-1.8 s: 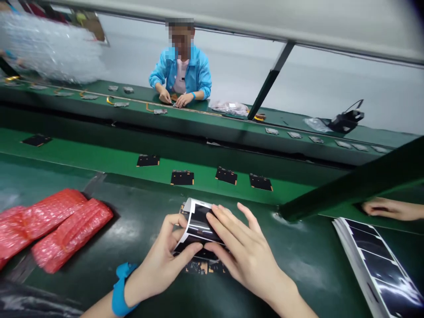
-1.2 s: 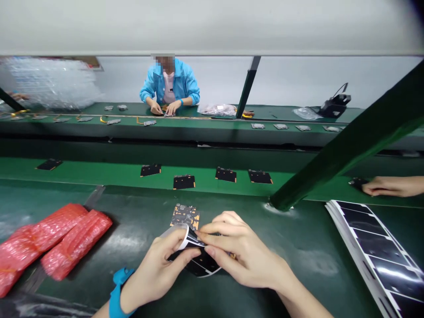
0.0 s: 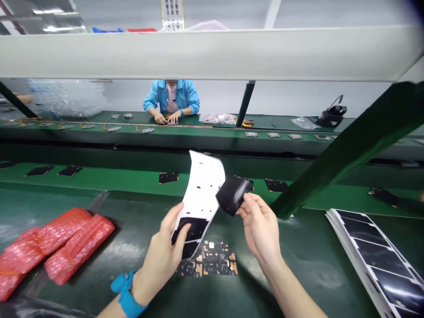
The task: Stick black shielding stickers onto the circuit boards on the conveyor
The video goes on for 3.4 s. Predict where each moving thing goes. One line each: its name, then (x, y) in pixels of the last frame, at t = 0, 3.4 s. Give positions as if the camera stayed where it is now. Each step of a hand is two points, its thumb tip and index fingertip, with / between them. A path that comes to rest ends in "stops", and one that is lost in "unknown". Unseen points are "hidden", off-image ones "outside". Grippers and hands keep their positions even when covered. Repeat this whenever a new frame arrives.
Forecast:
black shielding sticker: (233, 194) (228, 268)
right hand: (243, 197)/(239, 203) (238, 261)/(244, 274)

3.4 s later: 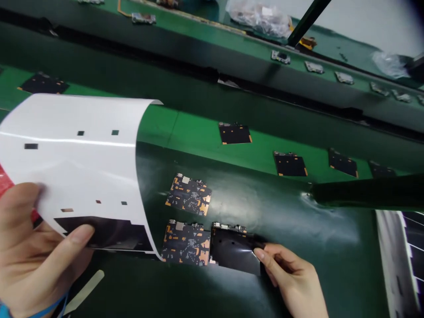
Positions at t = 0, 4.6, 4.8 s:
right hand: (255, 252)/(256, 261) (253, 254)/(263, 269) (253, 254)/(268, 275)

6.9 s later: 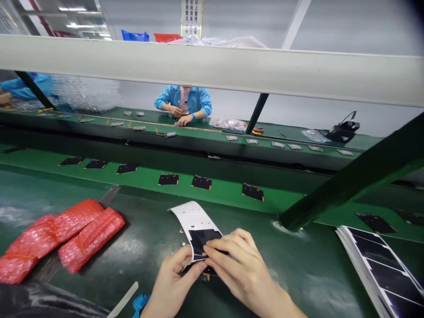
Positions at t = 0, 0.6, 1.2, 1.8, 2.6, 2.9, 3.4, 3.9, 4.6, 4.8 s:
white sticker backing sheet: (197, 230) (205, 223) (120, 238) (224, 262) (200, 255) (173, 195) (208, 287) (201, 302) (141, 188) (145, 190)
black and copper circuit board: (194, 221) (194, 221) (192, 225) hidden hidden (190, 241) (201, 235) (205, 241) (209, 247) (209, 247)
black shielding sticker: (205, 241) (239, 212) (104, 229) (183, 253) (181, 240) (222, 203) (279, 220) (266, 215) (214, 245) (212, 248)
black shielding sticker: (196, 258) (200, 250) (139, 240) (178, 301) (175, 272) (166, 220) (179, 280) (182, 305) (145, 209) (147, 211)
left hand: (207, 262)/(207, 259) (191, 251)/(189, 231) (125, 242)/(107, 224) (175, 292)/(178, 287) (176, 262)/(183, 220) (161, 212)/(160, 197) (198, 264)/(197, 275) (198, 288)/(197, 288) (135, 197)/(136, 194) (137, 199)/(137, 196)
right hand: (214, 258)/(206, 252) (248, 214)/(241, 220) (188, 265)/(187, 227) (257, 205)/(251, 204) (203, 225)/(198, 230) (261, 228)/(242, 229) (287, 214)/(295, 218) (287, 223)/(280, 217) (224, 236)/(230, 245) (220, 238)/(227, 248)

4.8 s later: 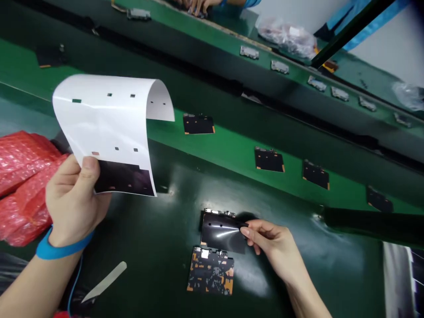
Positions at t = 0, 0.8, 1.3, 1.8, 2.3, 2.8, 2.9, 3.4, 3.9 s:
white sticker backing sheet: (114, 134) (114, 134) (114, 133) (115, 134) (116, 134) (118, 143) (128, 146) (191, 192) (234, 254)
black and copper circuit board: (219, 229) (219, 229) (219, 229) (219, 229) (219, 229) (222, 223) (248, 193) (315, 187) (315, 187)
black shielding sticker: (224, 232) (223, 234) (222, 235) (222, 234) (221, 232) (223, 227) (248, 196) (314, 189) (314, 189)
black shielding sticker: (123, 178) (126, 182) (125, 182) (125, 182) (125, 182) (124, 181) (133, 182) (193, 220) (242, 293)
left hand: (92, 156)/(97, 145) (104, 165)/(102, 150) (101, 165)/(102, 149) (101, 165)/(104, 150) (101, 164)/(101, 152) (100, 160)/(103, 146) (112, 168)/(115, 152) (172, 224)/(186, 191) outside/(200, 298)
right hand: (241, 227)/(243, 234) (239, 230)/(242, 235) (238, 230)/(241, 234) (238, 229)/(241, 233) (236, 228)/(239, 234) (219, 253)/(225, 220) (240, 221)/(248, 195) (250, 218)/(244, 197) outside

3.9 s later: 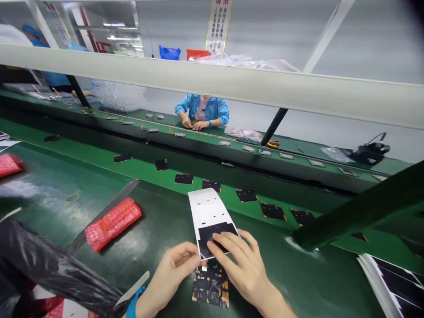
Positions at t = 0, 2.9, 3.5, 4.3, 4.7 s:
black and copper circuit board: (211, 284) (211, 284) (211, 284) (215, 271) (211, 272)
black shielding sticker: (217, 239) (202, 250) (200, 245) (236, 248) (215, 273)
left hand: (202, 256)/(202, 261) (171, 266)/(185, 249) (195, 254)/(205, 244) (201, 276)/(211, 268) (181, 251)/(191, 249)
right hand: (227, 253)/(211, 245) (216, 251)/(216, 255) (216, 258)/(214, 257) (253, 251)/(253, 253) (222, 263)/(232, 274)

